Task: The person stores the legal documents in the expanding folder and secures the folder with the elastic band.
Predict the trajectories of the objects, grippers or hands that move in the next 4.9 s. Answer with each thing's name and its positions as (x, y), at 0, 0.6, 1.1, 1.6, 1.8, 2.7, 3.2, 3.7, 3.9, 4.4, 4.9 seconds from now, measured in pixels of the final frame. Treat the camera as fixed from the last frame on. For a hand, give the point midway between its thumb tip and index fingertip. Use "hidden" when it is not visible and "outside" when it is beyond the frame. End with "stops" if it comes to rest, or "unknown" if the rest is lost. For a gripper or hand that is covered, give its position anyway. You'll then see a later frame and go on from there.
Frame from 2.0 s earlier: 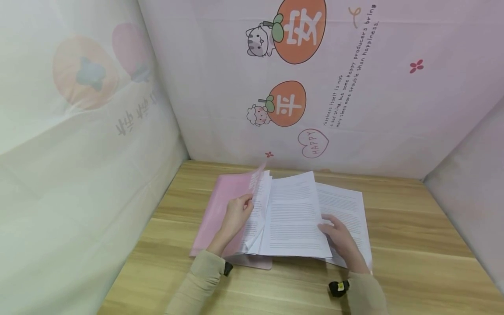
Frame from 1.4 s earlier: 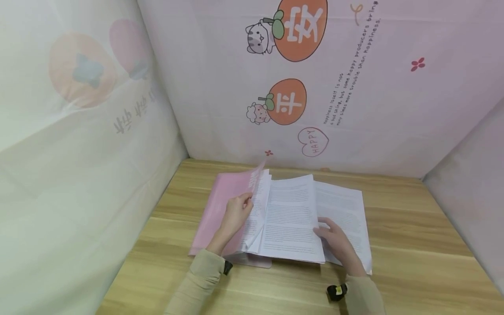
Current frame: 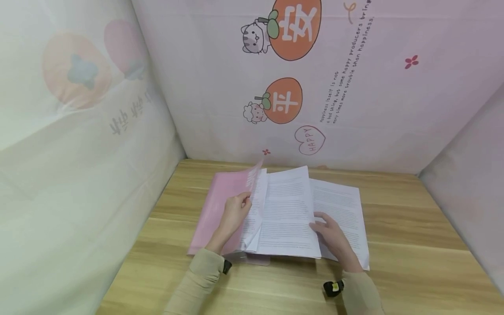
stack of printed documents: (282, 214) (275, 219) (273, 214) (271, 213) (270, 214) (267, 216) (262, 214) (258, 214) (256, 214) stops
right hand: (315, 219) (311, 219) (307, 218) (296, 216) (295, 217) (286, 217) (278, 215) (271, 217) (268, 219) (266, 218) (265, 216)

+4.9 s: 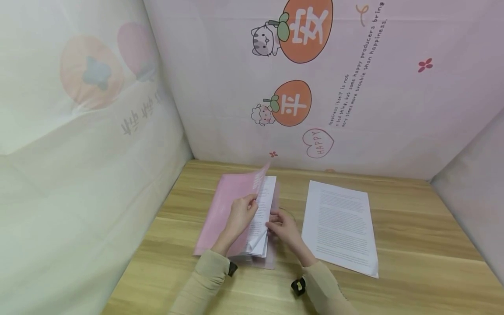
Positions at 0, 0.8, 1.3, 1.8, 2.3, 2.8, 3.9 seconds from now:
right hand: (272, 218) (272, 217) (272, 217) (273, 216) (273, 213) (273, 212) (339, 214)

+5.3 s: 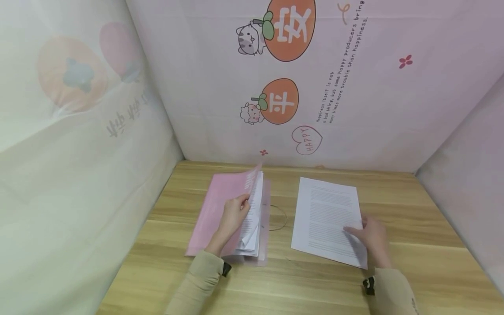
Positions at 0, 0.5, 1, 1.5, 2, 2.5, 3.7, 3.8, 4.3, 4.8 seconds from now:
stack of printed documents: (328, 220) (329, 221) (328, 220) (326, 220) (326, 219) (324, 221) (321, 211) (318, 211) (305, 213) (298, 213)
right hand: (357, 224) (357, 230) (356, 232) (355, 232) (357, 230) (360, 228) (359, 219) (356, 219) (341, 220) (334, 220)

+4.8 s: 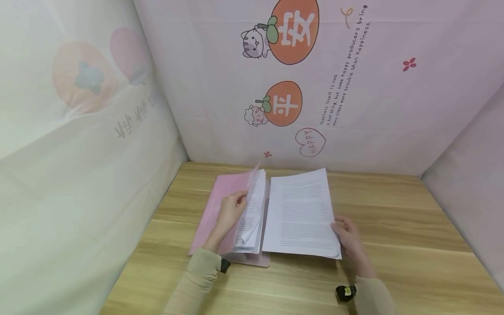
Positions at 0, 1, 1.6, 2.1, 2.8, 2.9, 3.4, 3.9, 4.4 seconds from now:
stack of printed documents: (301, 214) (303, 215) (297, 217) (288, 215) (284, 217) (284, 218) (282, 215) (278, 217) (277, 220)
right hand: (337, 221) (339, 222) (332, 224) (324, 223) (319, 223) (319, 223) (317, 221) (313, 220) (311, 221)

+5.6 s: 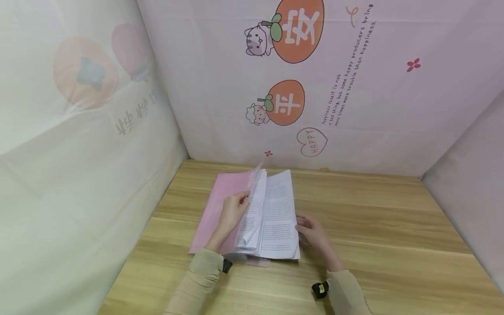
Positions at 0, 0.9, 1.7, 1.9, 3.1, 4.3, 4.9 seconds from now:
stack of printed documents: (273, 217) (266, 215) (265, 217) (263, 217) (256, 216) hidden hidden
left hand: (253, 196) (253, 196) (253, 196) (253, 197) (254, 197) (267, 215) (271, 222)
right hand: (300, 220) (284, 218) (280, 217) (276, 217) (268, 220) (282, 223) (300, 217)

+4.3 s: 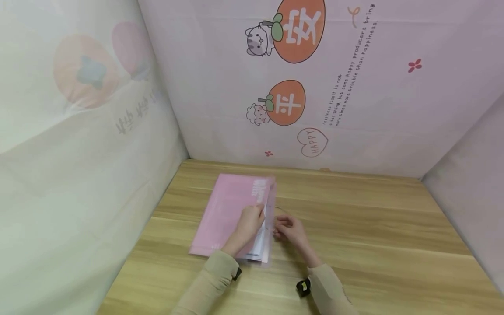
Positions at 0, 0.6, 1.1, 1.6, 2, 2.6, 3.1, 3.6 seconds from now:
pink expanding folder: (233, 216) (234, 216) (236, 216) (243, 216) (258, 218) (270, 222) (269, 222) hidden
left hand: (267, 215) (271, 223) (258, 222) (258, 221) (273, 224) (285, 227) (272, 228) unknown
right hand: (282, 223) (300, 218) (298, 220) (294, 219) (300, 215) (300, 219) (299, 221) unknown

